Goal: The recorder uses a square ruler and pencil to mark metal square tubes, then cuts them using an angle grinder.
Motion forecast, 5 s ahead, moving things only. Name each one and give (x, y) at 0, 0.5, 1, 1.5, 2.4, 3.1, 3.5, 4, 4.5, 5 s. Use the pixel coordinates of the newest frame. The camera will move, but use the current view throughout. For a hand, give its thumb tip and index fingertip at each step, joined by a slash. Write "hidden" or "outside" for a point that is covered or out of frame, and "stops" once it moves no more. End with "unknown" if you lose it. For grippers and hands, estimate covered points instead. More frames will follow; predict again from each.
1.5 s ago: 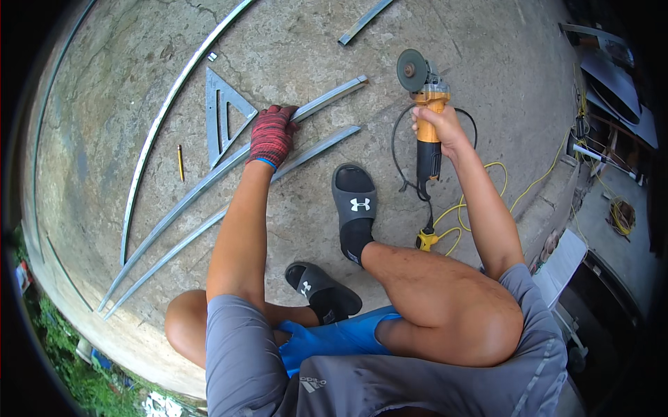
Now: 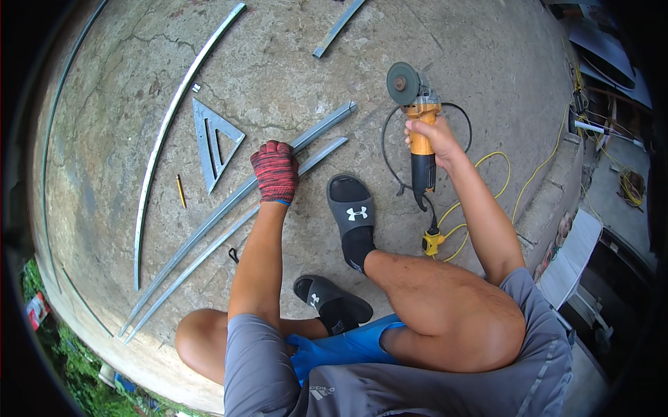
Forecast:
orange and black angle grinder: (421, 127) (411, 121) (408, 129) (403, 123) (401, 123) (395, 125) (398, 127) stops
long galvanized square tube: (230, 203) (216, 212) (216, 212) (216, 212) (231, 197) (231, 196) (227, 194) (203, 224) stops
yellow pencil: (181, 191) (181, 191) (181, 191) (181, 191) (181, 191) (181, 191) (181, 191) (181, 191) (179, 187) (330, 141)
small metal tube offcut: (352, 106) (349, 104) (349, 104) (349, 104) hidden (344, 96) (336, 91) (318, 123) stops
left hand: (294, 161)/(289, 150) (394, 173)/(373, 155) (414, 182)/(391, 167) (416, 185)/(389, 167) (335, 119)/(343, 103) (321, 126)/(309, 117) (312, 125)/(301, 115) (258, 148)/(244, 141) (186, 194)/(181, 201) (322, 170)/(311, 160)
right hand: (407, 124)/(407, 119) (403, 111)/(400, 112) (404, 119)/(398, 119) (390, 136)/(390, 133) (391, 130)/(386, 126) (383, 131)/(395, 131) (386, 134)/(404, 132) (400, 134)/(415, 129) (383, 137)/(388, 133) (324, 150)/(327, 159)

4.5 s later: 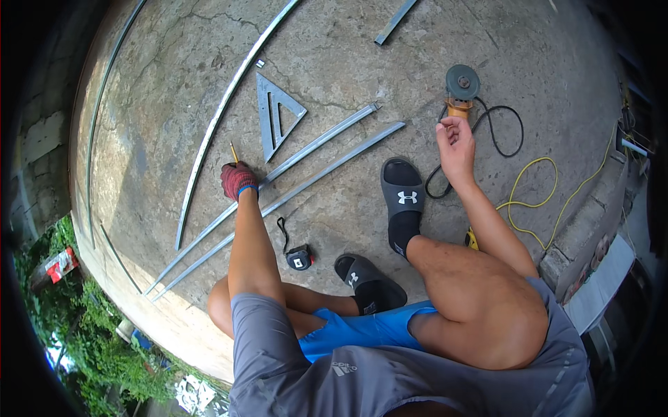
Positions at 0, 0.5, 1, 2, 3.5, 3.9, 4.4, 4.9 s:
yellow pencil: (235, 155) (388, 124) (384, 116) (377, 125) (363, 11) outside outside outside
small metal tube offcut: (377, 106) (377, 106) (375, 104) (376, 106) outside outside outside (323, 5)
left hand: (241, 163)/(235, 169) (377, 151)/(367, 141) (331, 142)/(324, 132) (328, 140)/(320, 131) (271, 141)/(233, 117) unknown
right hand: (437, 126)/(443, 122) (381, 132)/(383, 141) (386, 118)/(391, 125) (379, 129)/(385, 136) (377, 16)/(379, 15) outside outside (363, 0)/(366, 2)

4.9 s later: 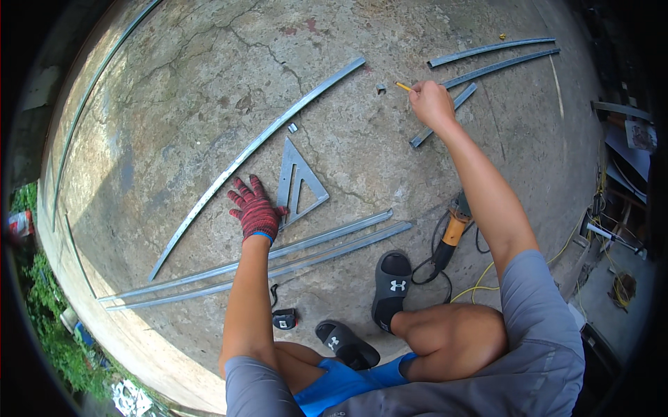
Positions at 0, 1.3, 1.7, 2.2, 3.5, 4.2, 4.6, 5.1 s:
yellow pencil: (407, 89) (321, 122) (318, 128) (321, 127) (316, 127) (310, 133) (321, 115) (324, 110)
small metal tube offcut: (292, 127) (292, 127) (292, 127) (301, 124) (298, 124) (298, 124) (306, 116) (301, 115)
small metal tube offcut: (381, 89) (307, 119) stops
right hand: (413, 91)/(414, 92) (328, 132)/(335, 128) (327, 136)/(331, 131) (330, 137)/(335, 130) (326, 136)/(331, 133) (323, 137)/(328, 133) (330, 125)/(334, 122) (335, 120)/(339, 118)

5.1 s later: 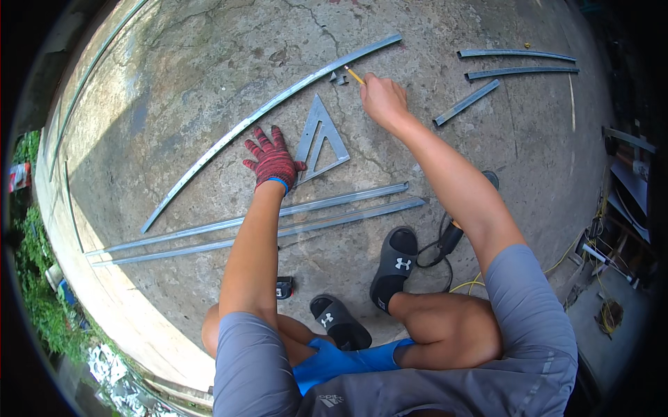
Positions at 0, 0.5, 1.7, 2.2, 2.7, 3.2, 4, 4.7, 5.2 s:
yellow pencil: (356, 76) (340, 86) (328, 83) (352, 84) (358, 82) (360, 67) (361, 72) (354, 74) (411, 99)
small metal tube offcut: (333, 77) (329, 88) (328, 90) (352, 89) (353, 88) (353, 77) (363, 78) (350, 79) (351, 79)
right hand: (365, 87)/(369, 87) (350, 91)/(353, 90) (327, 96)/(338, 86) (359, 93)/(363, 80) (357, 93)/(359, 78) (355, 76)/(362, 66) (364, 82)/(368, 70) (354, 87)/(358, 73) (413, 110)/(410, 108)

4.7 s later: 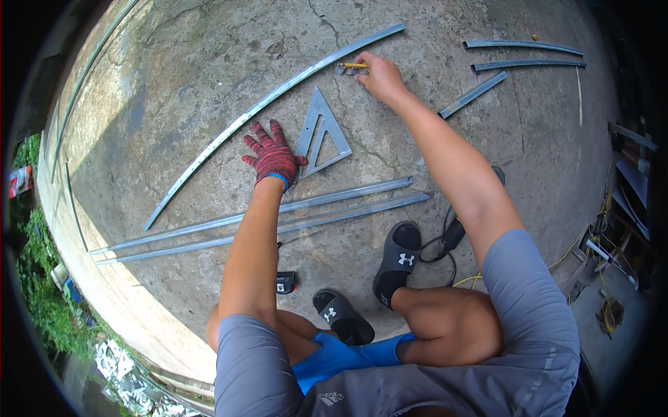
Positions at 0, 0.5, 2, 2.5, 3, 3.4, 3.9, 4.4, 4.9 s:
orange and black angle grinder: (464, 219) (464, 219) (473, 208) (489, 220) (499, 233) (502, 232) (497, 222) (487, 220) (480, 219)
yellow pencil: (355, 66) (416, 94) (419, 280) stops
right hand: (356, 79)/(359, 65) (417, 105)/(413, 102) (451, 202)/(456, 199) (464, 210)/(470, 202) (489, 223)/(484, 211) (484, 221)/(485, 216) (476, 226)/(484, 214) (469, 227)/(475, 209) (462, 225)/(470, 204)

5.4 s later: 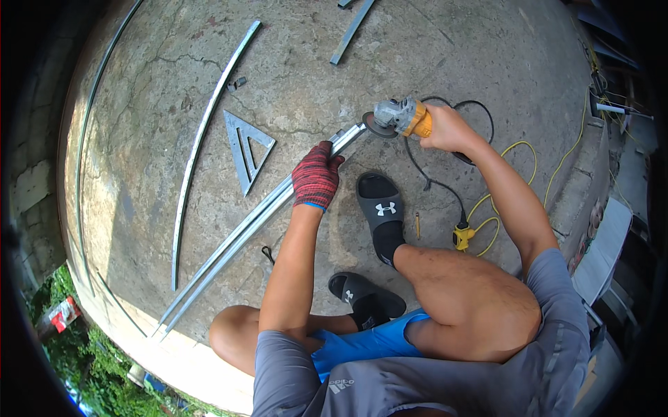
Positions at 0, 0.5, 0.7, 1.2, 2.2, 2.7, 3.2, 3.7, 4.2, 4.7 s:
orange and black angle grinder: (419, 120) (417, 120) (417, 120) (414, 120) (420, 121) (433, 113) (437, 114) (420, 111) (406, 110) (404, 110)
long galvanized square tube: (253, 225) (254, 225) (254, 225) (253, 226) (254, 224) (261, 227) (288, 216) stops
right hand: (424, 141)/(423, 115) (424, 141)/(419, 112) (425, 140)/(419, 110) (423, 140)/(419, 112) (424, 143)/(420, 117) (436, 134)/(434, 112) (437, 133)/(438, 113) (423, 132)/(423, 111) (412, 132)/(411, 112) (412, 131)/(409, 112)

